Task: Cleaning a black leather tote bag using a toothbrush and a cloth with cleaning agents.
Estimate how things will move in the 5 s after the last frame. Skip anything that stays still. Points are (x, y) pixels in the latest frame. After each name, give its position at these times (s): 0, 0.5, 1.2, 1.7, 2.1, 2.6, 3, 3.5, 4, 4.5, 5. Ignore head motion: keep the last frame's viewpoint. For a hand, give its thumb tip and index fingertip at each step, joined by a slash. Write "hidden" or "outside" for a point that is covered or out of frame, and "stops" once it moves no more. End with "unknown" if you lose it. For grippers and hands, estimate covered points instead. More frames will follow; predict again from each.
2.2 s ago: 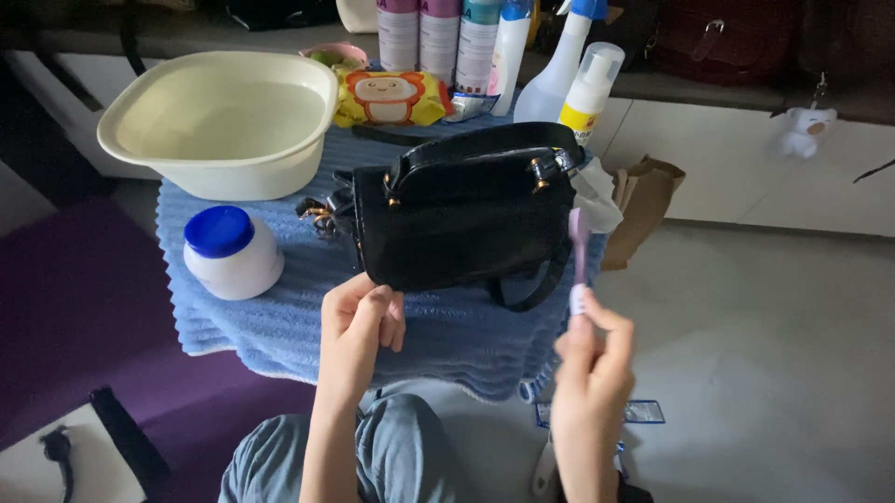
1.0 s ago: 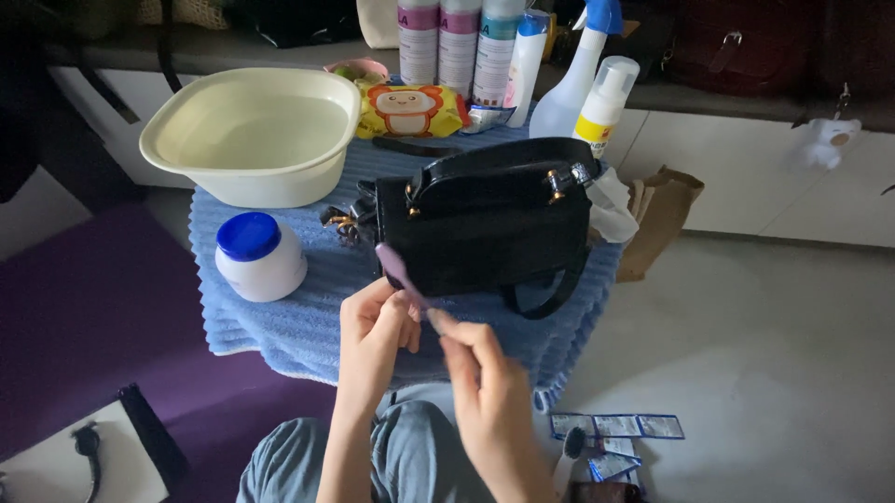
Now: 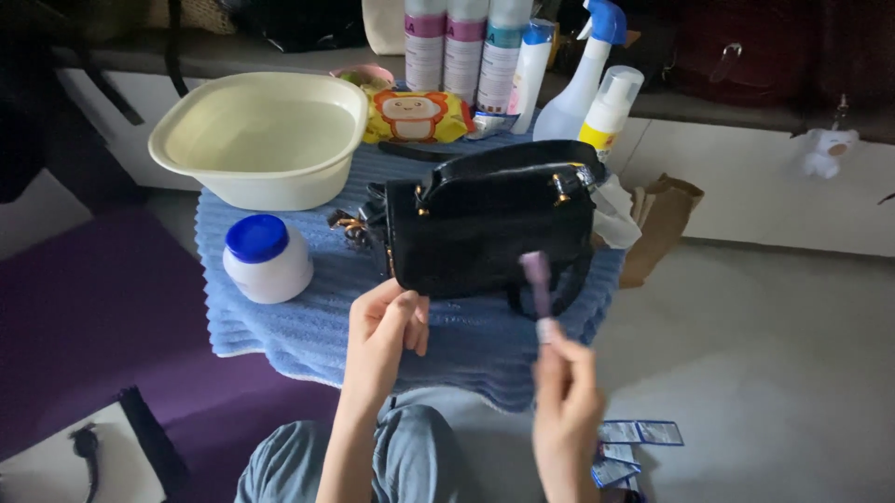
black leather handbag: (485, 229) (484, 229) (488, 231) (488, 231) (487, 234) (490, 234) (495, 234) (485, 225) (499, 232) (485, 210) (474, 206)
purple and white toothbrush: (544, 317) (461, 324) (521, 304) (439, 328) (563, 284) (482, 290) (616, 289) (626, 301) (607, 316) (469, 300) (444, 281)
left hand: (410, 297)/(429, 315) (406, 298)/(424, 316) (410, 300)/(430, 318) (406, 305)/(428, 316) (407, 304)/(427, 324) (411, 305)/(427, 323) (418, 301)/(434, 323) (417, 301)/(401, 243) (433, 216)/(437, 179) (393, 114)/(378, 184) (382, 111)/(375, 184)
right hand: (547, 357)/(545, 340) (479, 371)/(478, 352) (527, 348)/(525, 329) (465, 376)/(456, 341) (561, 333)/(565, 309) (497, 335)/(496, 309) (609, 333)/(613, 312) (613, 344)/(626, 324) (600, 364)/(609, 338) (490, 343)/(481, 317) (455, 327)/(457, 304)

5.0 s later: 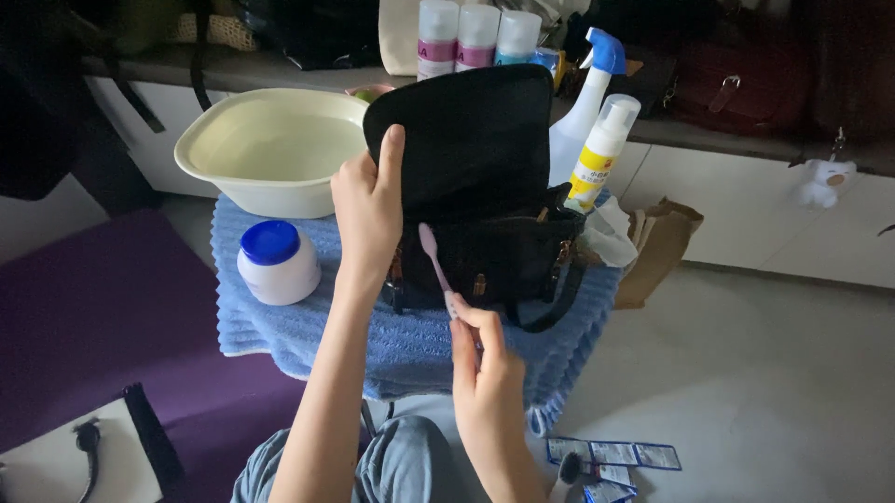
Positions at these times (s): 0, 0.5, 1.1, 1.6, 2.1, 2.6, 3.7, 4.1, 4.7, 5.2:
black leather handbag: (477, 219) (476, 221) (476, 222) (475, 220) (474, 221) (477, 218) (472, 224) (494, 239) (466, 229) (455, 231)
purple and white toothbrush: (446, 288) (530, 283) (496, 296) (481, 303) (598, 283) (604, 283) hidden hidden hidden hidden
green and gray cleaning cloth: hidden hidden hidden hidden hidden hidden (617, 132) (496, 189) (499, 192) (466, 194)
left hand: (395, 130)/(386, 196) (394, 131)/(387, 194) (392, 131)/(387, 195) (391, 134)/(380, 200) (390, 136)/(383, 199) (386, 134)/(389, 203) (382, 138)/(387, 209) (367, 153)/(382, 225) (373, 153)/(384, 227) (377, 171)/(394, 232)
right hand: (455, 332)/(457, 310) (532, 325)/(530, 309) (504, 338)/(499, 326) (494, 344)/(493, 322) (594, 328)/(600, 303) (595, 292)/(589, 280) (622, 135)/(636, 141) (435, 165)/(444, 144) (511, 209)/(509, 208) (454, 134)/(421, 109)

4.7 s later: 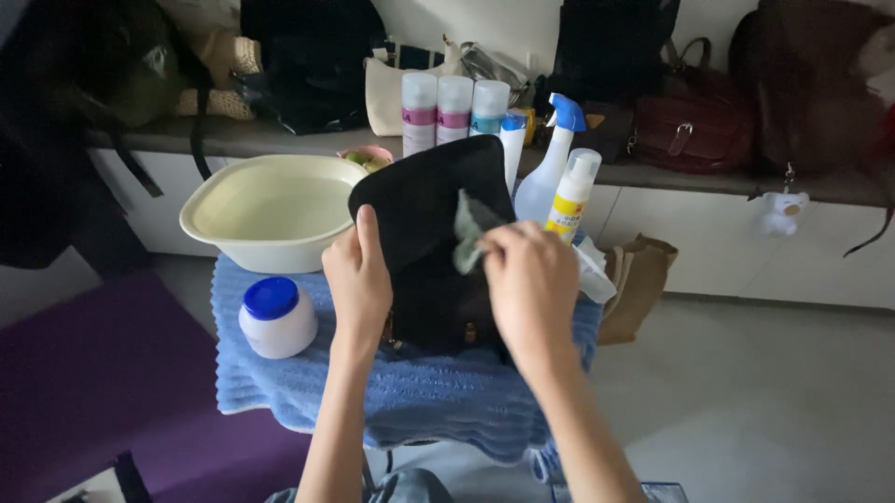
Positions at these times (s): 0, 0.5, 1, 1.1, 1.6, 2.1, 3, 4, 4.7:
black leather handbag: (447, 270) (438, 271) (443, 266) (441, 269) (469, 285) (477, 313) (466, 299) (471, 303) (465, 294)
green and gray cleaning cloth: (475, 235) (446, 239) (413, 243) (464, 226) (564, 230) (631, 326) (477, 293) (588, 331) (467, 308)
left hand: (362, 208)/(374, 271) (366, 223)/(383, 276) (335, 227)/(390, 217) (378, 250)/(380, 253) (376, 284)/(401, 239) (403, 350)/(386, 314) (395, 340)/(383, 313) (388, 358)/(376, 314) (396, 351)/(380, 322)
right hand: (487, 249)/(485, 248) (431, 189)/(401, 172) (416, 268)/(405, 276) (463, 245)/(454, 251) (559, 257)/(560, 236) (650, 354)/(675, 323) (431, 354)/(429, 300) (609, 332)/(621, 310) (437, 358)/(433, 304)

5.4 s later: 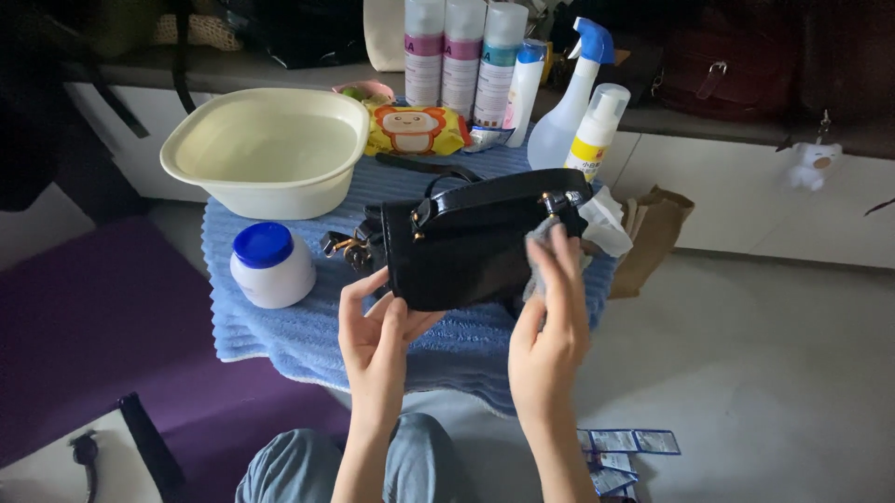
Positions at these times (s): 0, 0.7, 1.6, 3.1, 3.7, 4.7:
green and gray cleaning cloth: (543, 260) (528, 287) (432, 314) (572, 260) (497, 249) hidden
left hand: (400, 304)/(386, 272) (392, 302)/(383, 264) (374, 295)/(378, 263) (408, 294)/(390, 270) (408, 294)/(388, 267) (411, 310)/(395, 286)
right hand: (536, 299)/(531, 243) (556, 315)/(552, 267) (438, 338)/(416, 330) (564, 266)/(589, 215) (483, 286)/(479, 241) (374, 179)/(370, 179)

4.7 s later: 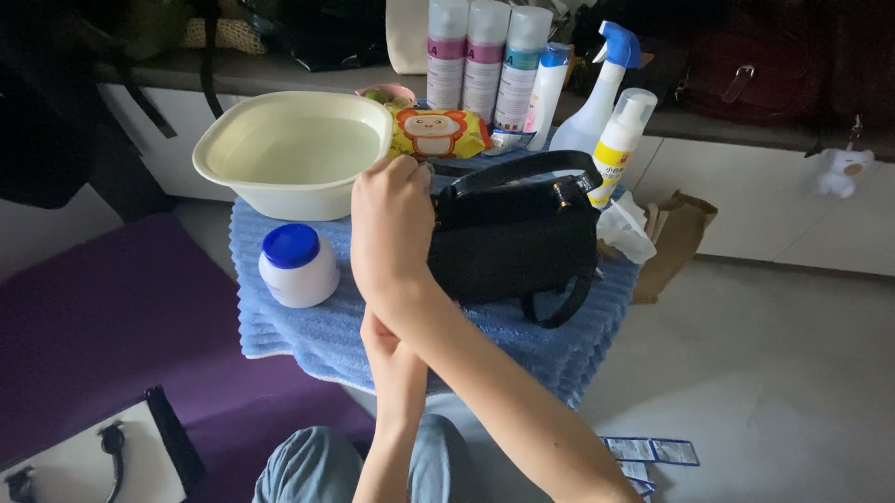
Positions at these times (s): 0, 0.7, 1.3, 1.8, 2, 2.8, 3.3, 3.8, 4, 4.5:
black leather handbag: (499, 238) (508, 241) (508, 241) (508, 241) (509, 242) (500, 231) (502, 241) (497, 202) (492, 181) (489, 184)
green and gray cleaning cloth: hidden hidden hidden hidden hidden (463, 290) (547, 275) (598, 136) (585, 129) (596, 131)
left hand: (433, 315)/(417, 291) (438, 314)/(416, 277) (437, 313)/(412, 278) (438, 310)/(411, 277) (437, 314)/(416, 278) (437, 308)/(415, 283) (434, 308)/(399, 282) (464, 161)/(424, 136) (443, 116)/(433, 115) (455, 147)/(429, 111)
right hand: (398, 184)/(395, 184) (368, 188)/(374, 199) (363, 190)/(369, 200) (361, 189)/(374, 199) (362, 188)/(373, 200) (472, 297)/(461, 281) (543, 272)/(541, 271) (600, 137)/(591, 124) (592, 131)/(577, 113) (607, 134)/(608, 103)

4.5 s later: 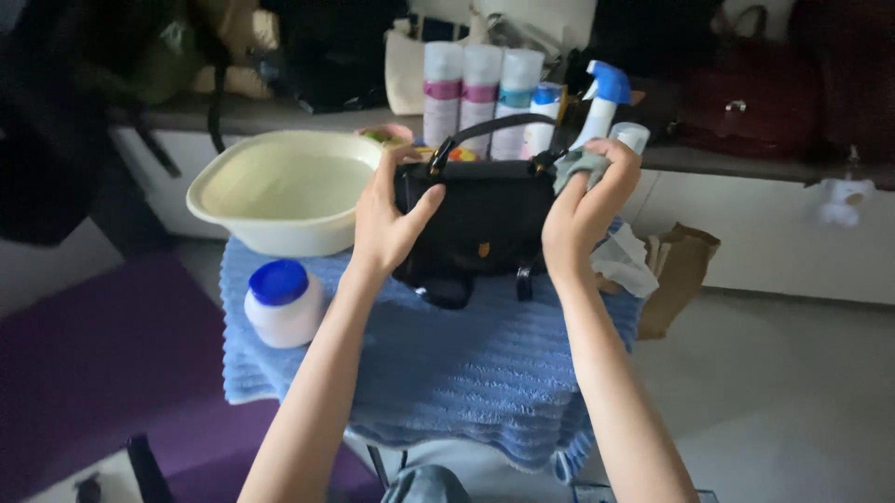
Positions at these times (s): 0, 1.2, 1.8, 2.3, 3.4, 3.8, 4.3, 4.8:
black leather handbag: (477, 221) (473, 233) (464, 231) stops
green and gray cleaning cloth: (579, 169) (463, 212) (502, 191) (504, 200) (477, 228) (454, 265) (480, 229) (480, 225)
left hand: (443, 187)/(418, 154) (425, 190)/(421, 164) (423, 189)/(418, 165) (419, 191)/(418, 169) stops
right hand: (590, 172)/(587, 143) (453, 204)/(436, 189) (492, 185)/(488, 169) (497, 193)/(494, 175) (461, 210)/(463, 205) (423, 264)/(441, 244) (459, 211)/(469, 207) (462, 211)/(467, 205)

